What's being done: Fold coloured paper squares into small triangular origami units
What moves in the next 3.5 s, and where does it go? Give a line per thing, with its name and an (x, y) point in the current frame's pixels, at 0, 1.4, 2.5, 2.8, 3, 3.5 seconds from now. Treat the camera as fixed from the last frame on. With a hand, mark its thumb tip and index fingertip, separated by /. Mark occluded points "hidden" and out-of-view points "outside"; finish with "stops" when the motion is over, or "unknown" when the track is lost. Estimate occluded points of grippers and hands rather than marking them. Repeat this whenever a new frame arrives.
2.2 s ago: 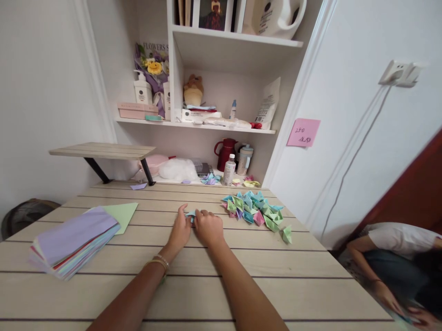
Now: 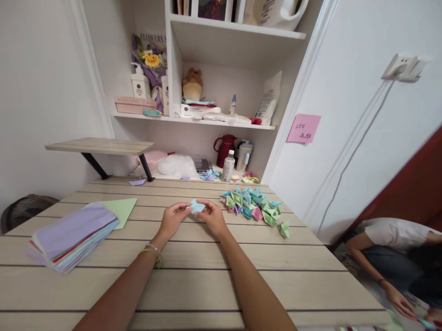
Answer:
light blue folded paper: (196, 207) (196, 210) (191, 217) (188, 220) (187, 213) (190, 212)
left hand: (192, 210)/(191, 206) (194, 212)/(193, 208) (189, 207)/(188, 209) (185, 207)/(186, 207) (183, 205)/(182, 204) (193, 211)/(190, 209)
right hand: (197, 213)/(197, 203) (201, 211)/(201, 209) (195, 216)/(194, 217) (190, 219)/(189, 221) (188, 218)/(189, 216) (194, 215)/(194, 212)

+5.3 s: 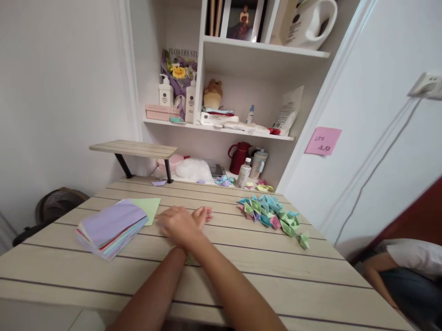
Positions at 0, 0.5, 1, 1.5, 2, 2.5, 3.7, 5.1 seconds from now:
lavender paper square: (114, 222) (111, 223) (208, 214) (219, 215) (215, 205) (214, 207) (219, 206) (219, 208)
right hand: (162, 225)/(160, 221) (132, 230)/(136, 233) (225, 213)/(220, 208) (229, 223)/(226, 215) (231, 214)/(225, 205) (223, 220)/(220, 212) (225, 218)/(223, 207) (224, 218)/(224, 218)

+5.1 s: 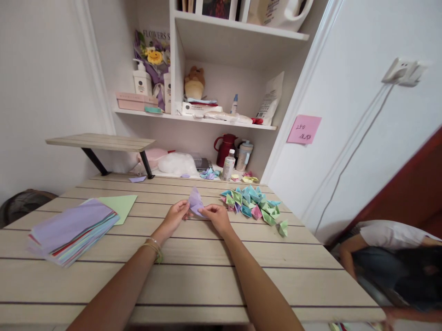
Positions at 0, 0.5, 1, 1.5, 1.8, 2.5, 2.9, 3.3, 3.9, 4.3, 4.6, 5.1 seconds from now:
lavender paper square: (195, 202) (197, 206) (197, 207) (199, 211) (199, 217) (199, 211) (200, 210) (198, 208) stops
left hand: (192, 205)/(193, 206) (191, 206)/(193, 208) (192, 207)/(193, 208) (194, 209)/(196, 209) (195, 211)/(197, 207) (196, 215)/(195, 205) (195, 211)/(194, 206) (196, 215)/(194, 204) (193, 207)/(191, 205) (194, 210)/(192, 205) stops
right hand: (200, 212)/(202, 212) (202, 207)/(201, 212) (203, 207)/(201, 211) (202, 214)/(200, 203) (208, 214)/(202, 211) (206, 210)/(206, 208) (208, 205)/(212, 202) (202, 214)/(202, 203) (200, 214)/(198, 210) (202, 212)/(200, 208) (203, 210)/(202, 207) (204, 208)/(201, 205)

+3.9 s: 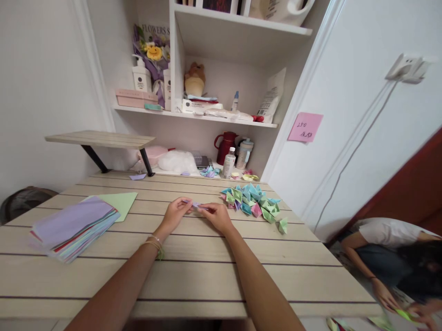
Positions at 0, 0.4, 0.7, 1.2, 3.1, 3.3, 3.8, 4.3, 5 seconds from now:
left hand: (193, 205)/(191, 203) (194, 207)/(192, 203) (194, 209)/(193, 203) (196, 210)/(194, 203) (197, 209)/(197, 208) (198, 210)/(198, 209) (200, 212)/(201, 205) (197, 208)/(197, 206) (191, 206)/(190, 202)

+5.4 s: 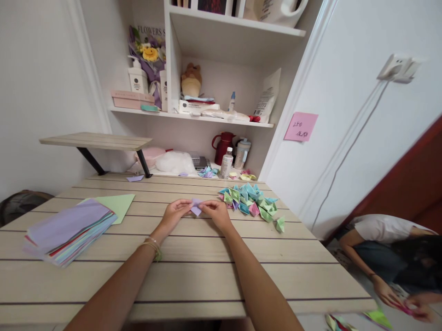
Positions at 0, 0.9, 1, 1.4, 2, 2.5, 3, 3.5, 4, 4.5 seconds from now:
left hand: (192, 207)/(192, 204) (190, 206)/(190, 203) (190, 207)/(191, 204) (194, 210)/(194, 207) (193, 207)/(195, 203) (194, 209)/(195, 202) (194, 211)/(193, 201) (195, 212)/(197, 209) (191, 206)/(192, 207) (193, 210)/(195, 213)

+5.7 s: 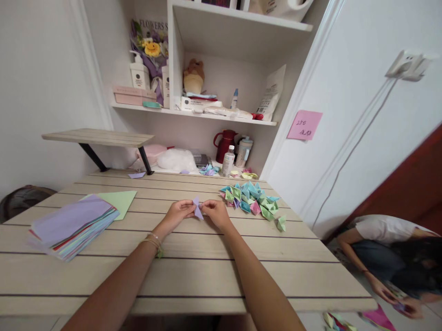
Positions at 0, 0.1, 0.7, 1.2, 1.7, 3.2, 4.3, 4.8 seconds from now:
lavender paper square: (198, 210) (197, 209) (196, 208) (195, 204) (192, 198) hidden hidden hidden
lavender paper square: (72, 220) (72, 220) (72, 220) (72, 220) (72, 220) (72, 220) (183, 206) (199, 202)
left hand: (196, 207)/(195, 204) (196, 207)/(194, 204) (195, 207)/(194, 204) (196, 206)/(195, 204) (187, 197)/(189, 197) (188, 202)/(191, 203) (189, 203)/(187, 194) (193, 210)/(188, 193)
right hand: (201, 208)/(200, 209) (200, 208)/(199, 207) (199, 208)/(198, 206) (196, 212)/(197, 210) (202, 206)/(200, 206) (118, 220)/(109, 216) (200, 206)/(196, 204) (206, 212)/(204, 205)

